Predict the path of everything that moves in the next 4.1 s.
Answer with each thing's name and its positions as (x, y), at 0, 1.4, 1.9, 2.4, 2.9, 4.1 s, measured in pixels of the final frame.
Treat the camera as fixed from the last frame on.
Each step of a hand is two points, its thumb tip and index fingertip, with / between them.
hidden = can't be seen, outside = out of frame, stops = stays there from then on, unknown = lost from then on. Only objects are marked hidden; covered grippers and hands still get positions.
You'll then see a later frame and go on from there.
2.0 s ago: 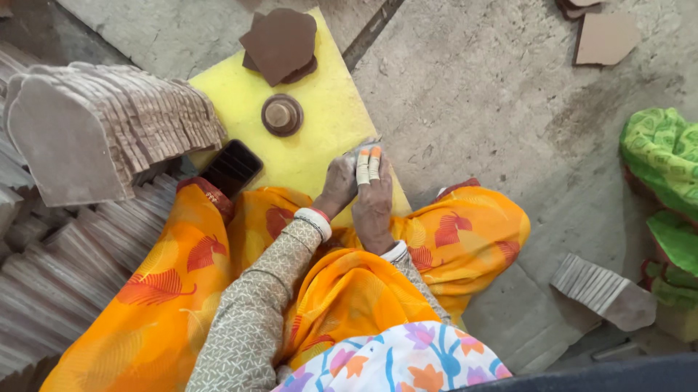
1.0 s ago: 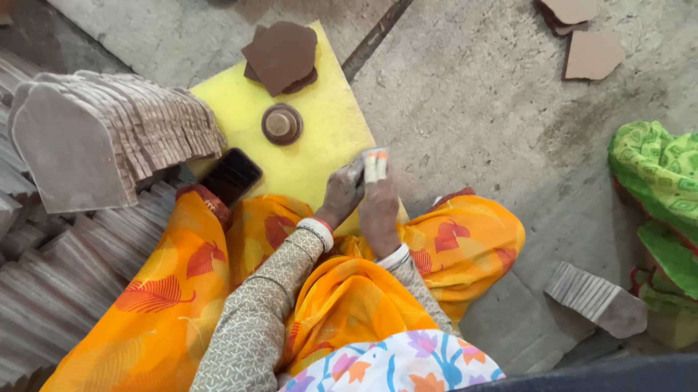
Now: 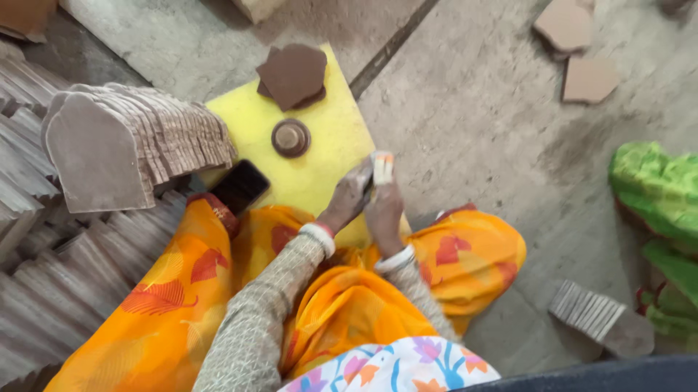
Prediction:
round brown wooden knob: (369, 187) hidden hidden hidden hidden (382, 155)
folded grey sandpaper: (382, 162) (373, 179) (369, 170) (369, 167) (361, 169) (400, 144)
left hand: (377, 186)/(379, 160) (372, 188)/(374, 167) (368, 191)/(370, 169) (367, 186)/(371, 167) (363, 186)/(365, 173) (372, 133)/(380, 118)
right hand: (379, 191)/(381, 168) (370, 212)/(376, 183) (369, 207)/(370, 176) (370, 208)/(369, 181) (362, 206)/(360, 183) (399, 176)/(407, 130)

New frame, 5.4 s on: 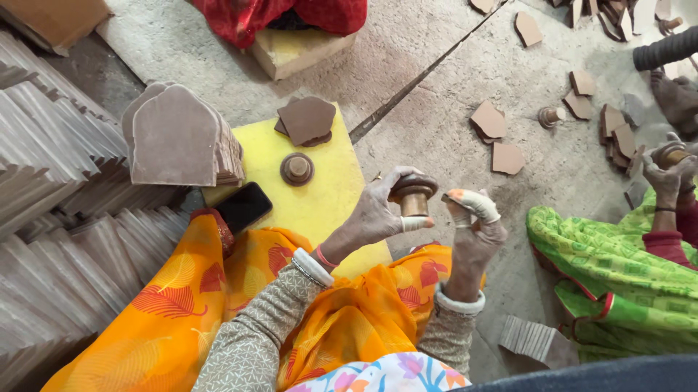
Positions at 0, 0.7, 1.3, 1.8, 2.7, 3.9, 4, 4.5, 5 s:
round brown wooden knob: (413, 194) (403, 191) (398, 196) (400, 205) (389, 196) (386, 213) (382, 209) (389, 188) (388, 195)
folded grey sandpaper: (458, 209) (429, 195) (420, 196) (417, 196) (416, 206) (403, 205) (393, 203) (429, 204) (418, 202)
left hand: (432, 227)/(421, 176) (420, 216)/(413, 172) (414, 216)/(407, 175) (412, 218)/(405, 182) (406, 220)/(393, 180) (397, 229)/(390, 192) (396, 223)/(387, 188) (414, 217)/(398, 176) (405, 220)/(392, 180)
right hand: (447, 199)/(457, 193) (423, 190)/(432, 177) (415, 192)/(420, 183) (413, 197)/(416, 191) (407, 200)/(414, 189) (402, 204)/(404, 198) (399, 208)/(399, 200) (420, 207)/(429, 196) (408, 193)/(416, 187)

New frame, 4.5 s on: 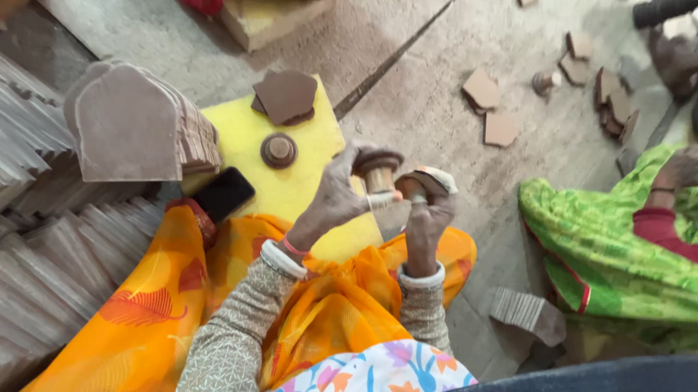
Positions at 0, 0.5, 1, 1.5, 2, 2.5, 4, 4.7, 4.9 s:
round brown wooden knob: (377, 170) (376, 177) (374, 174) (375, 166) (387, 190) (430, 253) (391, 200) (377, 180) (387, 184)
folded grey sandpaper: (420, 183) (408, 183) (407, 180) (406, 171) (411, 166) (293, 181) (413, 165) (462, 173) (519, 169)
left hand: (404, 200)/(386, 156) (394, 203)/(380, 161) (395, 200)/(375, 158) (395, 190)/(378, 149) (403, 215)/(398, 176) (445, 281)/(455, 237) (409, 215)/(400, 187) (385, 192)/(375, 160) (380, 176)/(383, 161)
right hand: (411, 186)/(420, 175) (398, 173)/(406, 166) (400, 182)/(408, 165) (399, 167)/(404, 152) (385, 169)/(386, 162) (301, 186)/(302, 167) (397, 160)/(411, 167) (463, 148)/(466, 153) (538, 139)/(528, 149)

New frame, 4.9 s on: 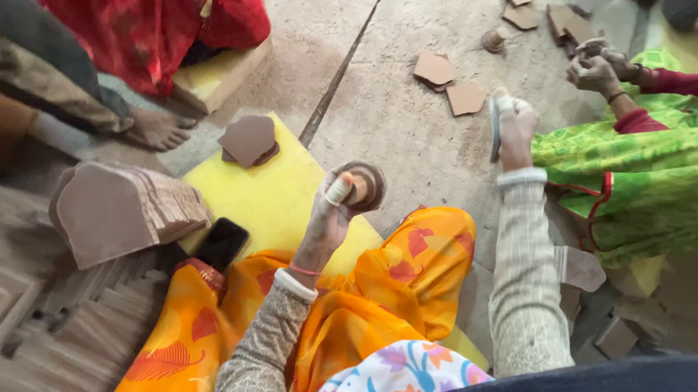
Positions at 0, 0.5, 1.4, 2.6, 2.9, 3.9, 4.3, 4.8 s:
round brown wooden knob: (361, 186) (372, 201) (388, 214) (348, 170) (369, 190) (388, 225) (391, 225) (371, 190)
folded grey sandpaper: (494, 128) (382, 164) (386, 179) (405, 205) (410, 184) (386, 191) (405, 204) (403, 236)
left hand: (349, 181)/(353, 167) (392, 216)/(378, 180) (406, 227)/(391, 192) (333, 173)/(337, 156) (380, 202)/(364, 174) (407, 241)/(396, 197) (410, 244)/(399, 200) (375, 203)/(367, 169)
right hand: (500, 94)/(496, 107) (375, 151)/(390, 152) (379, 169)/(396, 167) (410, 188)/(408, 184) (401, 168)/(400, 166) (380, 184)/(394, 179) (388, 192)/(400, 188) (408, 211)/(411, 214)

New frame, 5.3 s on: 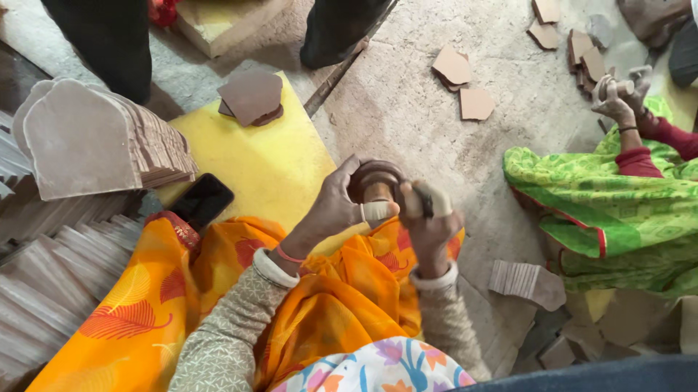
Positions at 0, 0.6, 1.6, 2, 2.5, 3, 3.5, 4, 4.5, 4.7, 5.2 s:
round brown wooden knob: (377, 185) (381, 206) (379, 200) (379, 211) (372, 203) (362, 193) (358, 182) (359, 189) (359, 195) (348, 211) (346, 206)
folded grey sandpaper: (421, 200) (410, 203) (405, 182) (403, 188) (401, 201) (385, 207) (396, 203) (385, 202) (378, 203) (354, 206) (354, 199)
left hand: (395, 212)/(390, 172) (396, 225)/(391, 190) (392, 218)/(392, 191) (394, 234)/(391, 201) (386, 225)/(380, 190) (376, 206)/(367, 176) (359, 189)/(349, 162) (372, 215)/(363, 174) (370, 218)/(364, 180) (367, 224)/(366, 186) (362, 217)/(359, 182)
right hand: (402, 179)/(416, 178) (402, 190)/(412, 188) (397, 181)/(404, 174) (395, 189)/(406, 186) (394, 191)/(407, 188) (377, 197)/(386, 198) (402, 190)/(407, 189) (374, 194)/(381, 184) (368, 197)/(373, 185) (366, 210)/(369, 197) (362, 201)/(368, 190)

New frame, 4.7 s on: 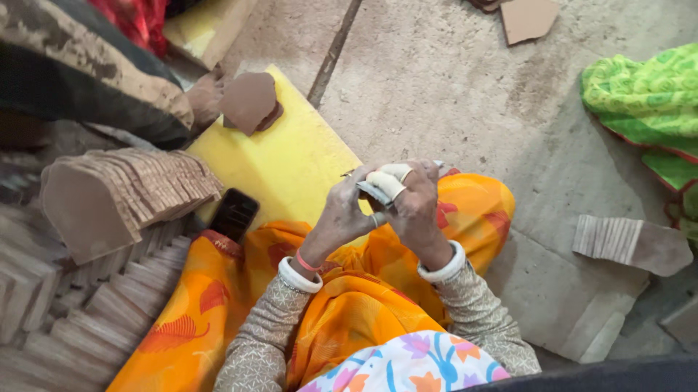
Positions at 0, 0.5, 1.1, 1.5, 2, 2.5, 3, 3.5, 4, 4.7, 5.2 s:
round brown wooden knob: (368, 200) (365, 195) (377, 177) (389, 197) (393, 192) (347, 150) (372, 169) (386, 185) (398, 189) (362, 146) (385, 178)
folded grey sandpaper: (374, 193) (370, 187) (428, 172) (394, 168) (406, 167) (403, 200) (391, 148) (398, 153) (410, 158) (417, 183) (411, 167)
left hand: (392, 210)/(383, 169) (386, 203)/(374, 166) (376, 196)/(370, 151) (406, 216)/(402, 172) (408, 208)/(403, 165) (318, 144)/(339, 133) (382, 184)/(379, 148) (398, 200)/(399, 167) (408, 204)/(409, 168) (341, 145)/(361, 131) (404, 198)/(392, 153)
right hand: (390, 194)/(387, 182) (382, 186)/(383, 175) (428, 164)/(432, 157) (387, 166)/(393, 157) (398, 164)/(410, 153) (391, 185)/(401, 181) (389, 132)/(399, 122) (396, 153)/(399, 142) (401, 156)/(408, 144) (415, 170)/(421, 163) (411, 160)/(410, 151)

